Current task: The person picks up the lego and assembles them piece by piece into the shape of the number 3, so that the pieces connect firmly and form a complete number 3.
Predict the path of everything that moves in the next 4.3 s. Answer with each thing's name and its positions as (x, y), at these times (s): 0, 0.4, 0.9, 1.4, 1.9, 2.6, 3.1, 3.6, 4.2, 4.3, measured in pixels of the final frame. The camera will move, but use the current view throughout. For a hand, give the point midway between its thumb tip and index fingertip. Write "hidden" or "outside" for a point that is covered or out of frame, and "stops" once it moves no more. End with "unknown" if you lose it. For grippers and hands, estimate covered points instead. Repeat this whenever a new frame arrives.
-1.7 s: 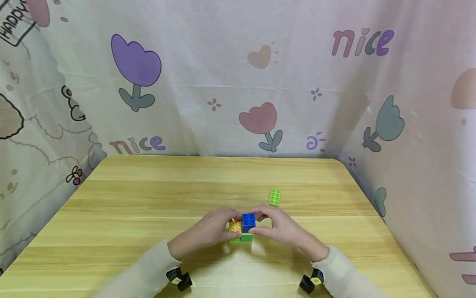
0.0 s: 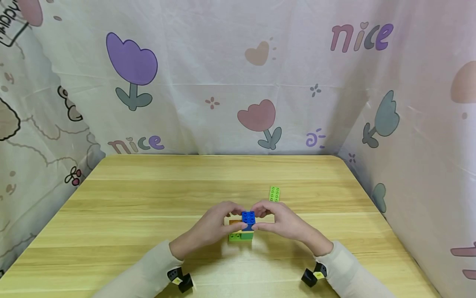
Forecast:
right hand: (247, 222) (251, 213) (262, 200) (267, 197) (270, 193) (269, 197) (268, 200) (269, 200) (269, 196) (268, 195)

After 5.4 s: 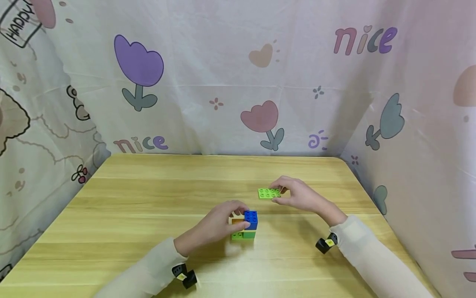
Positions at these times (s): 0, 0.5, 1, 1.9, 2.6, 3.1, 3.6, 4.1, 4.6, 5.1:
lime green flat lego plate: (269, 193) (266, 197) (261, 205) (251, 213) (245, 214) stops
left hand: (245, 221) (245, 221) (244, 222) (245, 222) (243, 222) (243, 222) (243, 222) (242, 223) (241, 221) (234, 219)
right hand: (267, 197) (263, 201) (259, 210) (248, 217) (243, 220) (243, 220) (243, 221) (243, 220) (249, 218) (249, 221)

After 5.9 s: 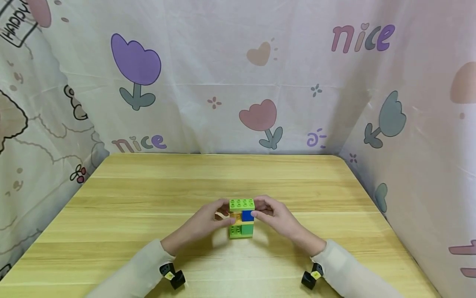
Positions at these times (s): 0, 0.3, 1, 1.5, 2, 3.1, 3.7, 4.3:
stack of blue, yellow and green lego bricks: (243, 224) (243, 223) (243, 218) (243, 213) (244, 208) stops
lime green flat lego plate: (242, 204) (242, 201) (241, 196) (241, 191) stops
left hand: (231, 215) (230, 218) (230, 215) (231, 211) (233, 207) stops
right hand: (247, 210) (246, 207) (245, 201) (246, 194) (246, 189) (243, 193) stops

